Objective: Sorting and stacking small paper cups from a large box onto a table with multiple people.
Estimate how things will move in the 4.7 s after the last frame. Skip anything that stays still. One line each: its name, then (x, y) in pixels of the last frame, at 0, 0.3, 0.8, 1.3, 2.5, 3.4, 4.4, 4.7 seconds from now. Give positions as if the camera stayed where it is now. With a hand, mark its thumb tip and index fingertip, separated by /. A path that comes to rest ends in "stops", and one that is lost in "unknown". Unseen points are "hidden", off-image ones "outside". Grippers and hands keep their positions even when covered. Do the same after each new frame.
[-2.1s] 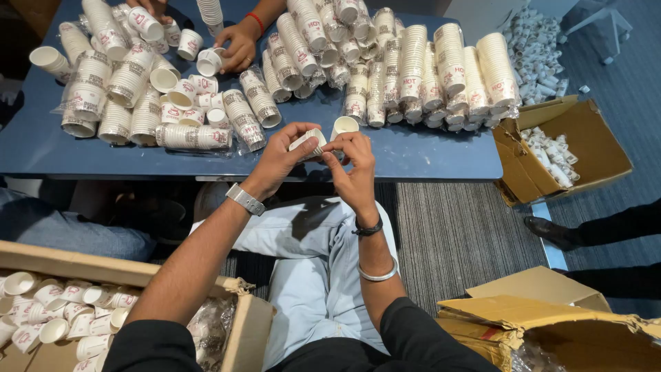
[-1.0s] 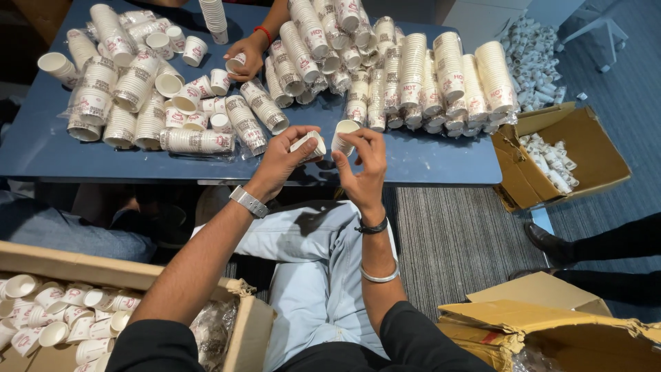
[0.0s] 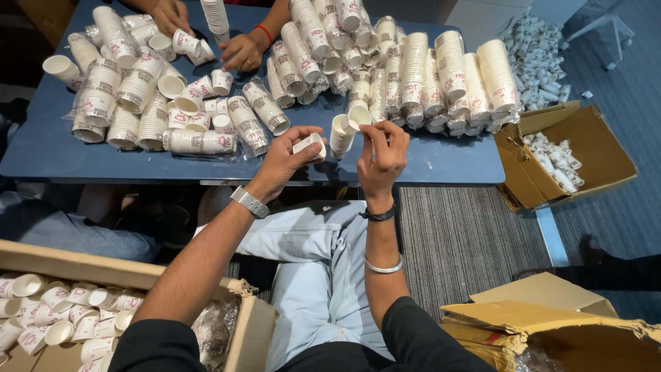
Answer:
white paper cup: (357, 118) (356, 116) (344, 113) (340, 122) hidden hidden hidden hidden
white paper cup: hidden hidden hidden hidden (326, 138) (349, 116) hidden hidden
right hand: (367, 133)/(364, 126) (367, 128)/(364, 122) (349, 122)/(350, 110) (328, 131)/(340, 104) (335, 149)/(339, 146) (356, 128)/(354, 123) (317, 160)/(324, 146) (321, 155)/(320, 150)

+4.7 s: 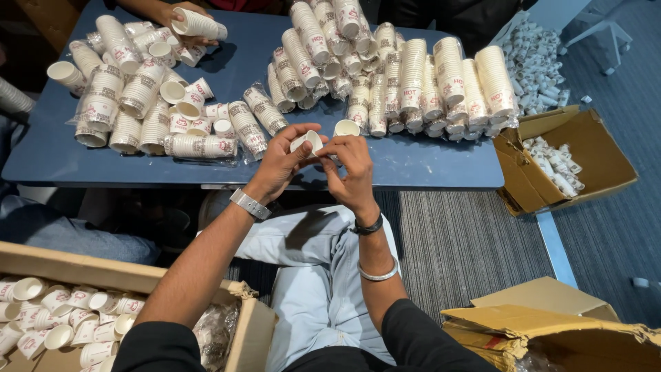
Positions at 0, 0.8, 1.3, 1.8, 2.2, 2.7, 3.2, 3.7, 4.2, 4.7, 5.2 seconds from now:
short stack of paper cups: hidden hidden hidden hidden hidden hidden hidden hidden (15, 295) (266, 149) (296, 163)
white paper cup: hidden hidden hidden hidden hidden hidden hidden hidden (82, 303) (304, 179) (304, 187)
left hand: (309, 143)/(317, 128) (292, 131)/(310, 123) (290, 132)/(308, 124) (128, 225)/(127, 207) outside (80, 366)/outside (104, 358)/(62, 358) (75, 360)/(49, 354) (51, 314)/(31, 290) (277, 169)/(272, 153) (299, 183)/(296, 163)
right hand: (322, 156)/(321, 152) (361, 130)/(357, 115) (337, 141)/(347, 119) (373, 156)/(368, 156) (347, 186)/(345, 183) (334, 202)/(333, 198) (329, 204)/(328, 203) (328, 205)/(327, 204) (299, 214)/(298, 204) (298, 195)/(305, 169) (319, 191)/(315, 172)

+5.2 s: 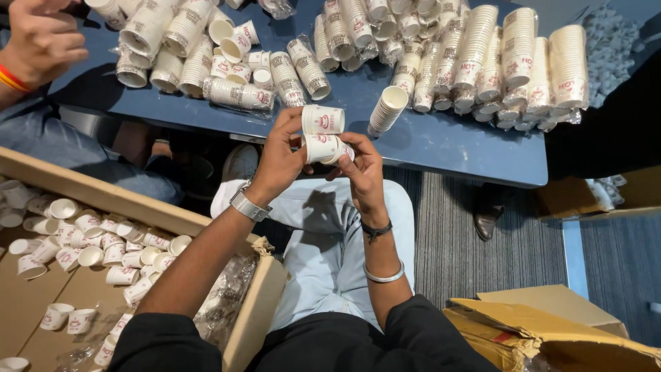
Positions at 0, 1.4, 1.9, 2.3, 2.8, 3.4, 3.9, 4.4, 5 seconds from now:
short stack of paper cups: (323, 121) (366, 156) (356, 159) (376, 163) (359, 162) (346, 146) (347, 148) (331, 139) (335, 132)
white paper cup: (327, 149) (322, 247) (337, 237) (351, 229) (356, 156) hidden hidden hidden hidden
white paper cup: hidden hidden hidden hidden hidden hidden (366, 144) (413, 86) (391, 106)
left hand: (323, 143)/(323, 121) (302, 235)/(297, 216) (333, 262)/(334, 260) (340, 242)/(350, 227) (365, 175)/(357, 151) (348, 144)/(350, 128) (357, 154)/(354, 142) (344, 137)/(343, 128) (346, 130)/(348, 119)
right hand: (343, 155)/(342, 135) (367, 153)/(360, 137) (355, 160)/(348, 143) (390, 157)/(371, 139) (393, 150)/(361, 138) (356, 158)/(364, 138) (374, 159)/(372, 154) (425, 96)/(428, 87) (372, 119)/(390, 90)

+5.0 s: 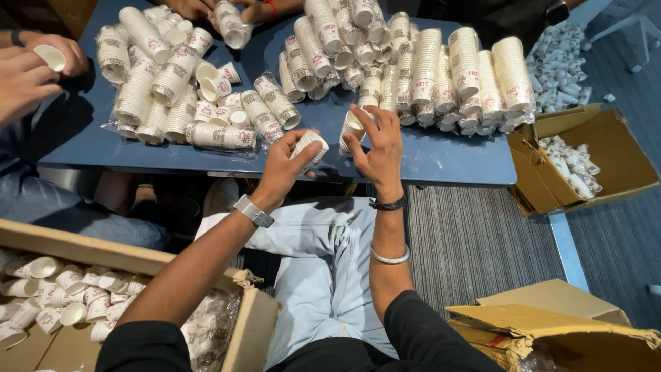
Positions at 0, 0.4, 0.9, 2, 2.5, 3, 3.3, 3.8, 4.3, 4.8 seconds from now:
short stack of paper cups: (309, 150) (326, 131) (316, 134) (324, 136) (315, 138) (317, 136) (320, 138) (317, 139) stops
left hand: (318, 146)/(319, 137) (335, 135)/(341, 121) (324, 131)/(330, 121) (327, 135)/(336, 128) (320, 127)/(331, 120) (318, 126)/(331, 119) (323, 133)/(336, 125) (323, 134)/(333, 126) stops
right hand: (341, 133)/(353, 106) (345, 134)/(345, 125) (384, 104)/(383, 96) (339, 138)/(339, 134) (370, 114)/(370, 106) (342, 132)/(356, 107) (333, 143)/(334, 136) (376, 107)/(374, 98) (351, 119)/(358, 96) (333, 148)/(335, 135)

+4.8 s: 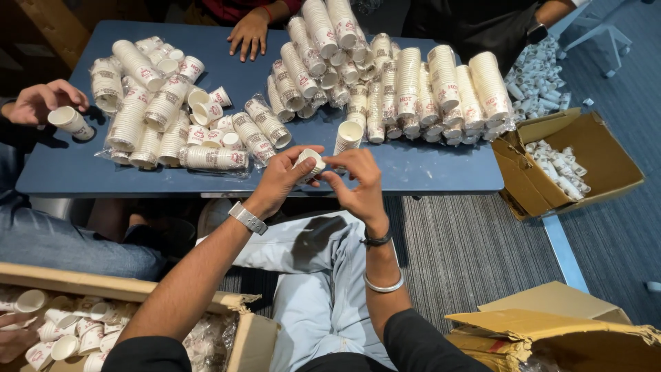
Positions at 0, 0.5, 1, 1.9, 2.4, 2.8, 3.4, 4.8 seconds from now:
tall stack of paper cups: (347, 139) (347, 139) (347, 139) (350, 150) (352, 149) (351, 154) (347, 153) (338, 162)
short stack of paper cups: (309, 164) (311, 167) (310, 167) (310, 168) (280, 146) stops
white paper cup: hidden (322, 157) (357, 125) hidden hidden hidden hidden hidden
left hand: (312, 160)/(321, 151) (317, 164)/(324, 157) (316, 162)/(323, 152) (327, 185)/(313, 159) (332, 177)/(333, 154) (320, 178)/(328, 149) (325, 172)/(326, 147) (318, 163)/(316, 134)
right hand: (326, 170)/(327, 157) (332, 168)/(332, 165) (365, 132)/(363, 122) (340, 154)/(355, 118) (348, 150)/(369, 119) (350, 153)/(374, 124) (372, 146)/(368, 127) (364, 166)/(339, 141)

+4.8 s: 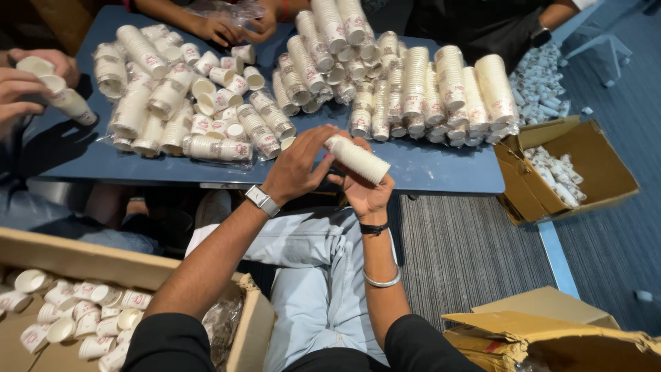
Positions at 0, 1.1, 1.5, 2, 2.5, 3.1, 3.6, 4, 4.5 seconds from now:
tall stack of paper cups: (357, 158) (334, 150) (342, 148) (382, 175) (403, 163) (405, 163) (402, 166) (397, 172) (381, 175)
clear plastic sleeve: hidden (167, 342) (57, 335) (274, 161) (343, 161) (337, 150) (332, 131) (325, 138) (323, 135)
left hand: (332, 158)/(333, 129) (159, 367)/outside outside (230, 134)/(234, 129) (330, 113)/(324, 95) (351, 197)/(349, 193) (344, 180)/(341, 156) (336, 166)/(330, 166) (330, 149)/(326, 151)
right hand: (377, 164)/(352, 138) (353, 155)/(338, 129) (362, 155)/(348, 127) (405, 194)/(396, 163) (427, 180)/(414, 149) (426, 178)/(414, 148) (426, 189)/(413, 153) (422, 196)/(406, 158) (409, 199)/(389, 162)

